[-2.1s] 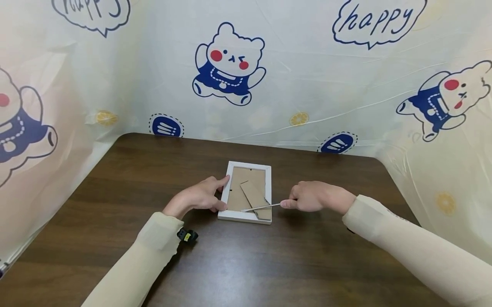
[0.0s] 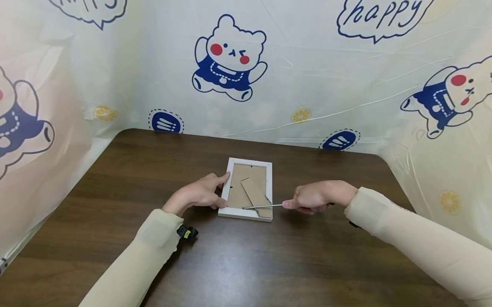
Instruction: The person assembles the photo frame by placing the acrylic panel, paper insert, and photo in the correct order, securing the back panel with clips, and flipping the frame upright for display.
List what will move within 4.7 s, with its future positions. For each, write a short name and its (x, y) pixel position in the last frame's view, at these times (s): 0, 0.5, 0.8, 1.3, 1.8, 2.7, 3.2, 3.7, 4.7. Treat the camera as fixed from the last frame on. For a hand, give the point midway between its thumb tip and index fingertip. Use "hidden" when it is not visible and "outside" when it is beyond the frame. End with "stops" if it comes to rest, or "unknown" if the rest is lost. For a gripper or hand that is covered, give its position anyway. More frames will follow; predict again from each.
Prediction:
black and yellow screwdriver: (284, 205) (285, 210) (292, 204) (304, 191) (303, 183) (304, 196) stops
right hand: (291, 210) (291, 217) (296, 213) (299, 200) (299, 194) (299, 205) (297, 207) stops

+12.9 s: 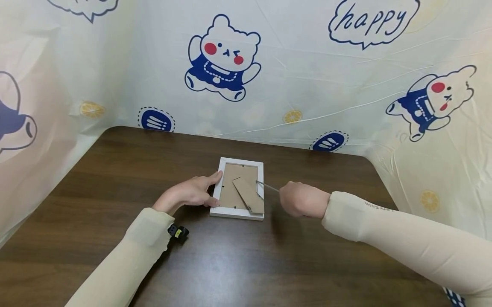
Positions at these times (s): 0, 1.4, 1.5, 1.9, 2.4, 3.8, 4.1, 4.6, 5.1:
black and yellow screwdriver: (285, 194) (281, 194) (281, 194) (292, 180) (310, 175) (313, 171) stops
right hand: (289, 208) (287, 205) (288, 206) (293, 189) (306, 182) (316, 178) (314, 174) stops

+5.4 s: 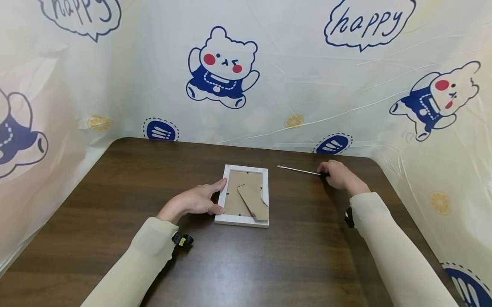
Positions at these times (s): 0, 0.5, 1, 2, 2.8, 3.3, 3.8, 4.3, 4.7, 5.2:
white photo frame: (244, 194) (244, 194) (244, 194) (244, 194) (244, 194) (247, 194) (248, 192) (247, 188) (245, 185) (243, 180)
left hand: (217, 195) (218, 194) (216, 193) (218, 205) (220, 206) (221, 205) (223, 203) (223, 192) (222, 185) (221, 176)
right hand: (316, 175) (305, 166) (290, 166) (276, 167) (270, 170) (265, 172) (265, 171) (265, 171) (265, 168) (267, 162)

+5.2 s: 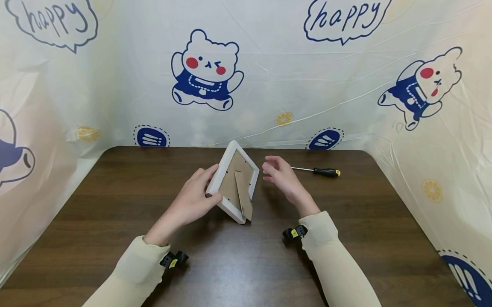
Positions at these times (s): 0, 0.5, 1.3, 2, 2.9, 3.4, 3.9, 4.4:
white photo frame: (234, 182) (232, 180) (237, 180) (242, 180) (255, 184) (254, 189) (253, 194) (251, 195)
left hand: (211, 179) (212, 178) (222, 185) (232, 191) (247, 206) (244, 209) (236, 203) (229, 203)
right hand: (257, 162) (257, 161) (257, 159) (262, 155) (262, 158) (263, 164) (266, 168) (266, 171)

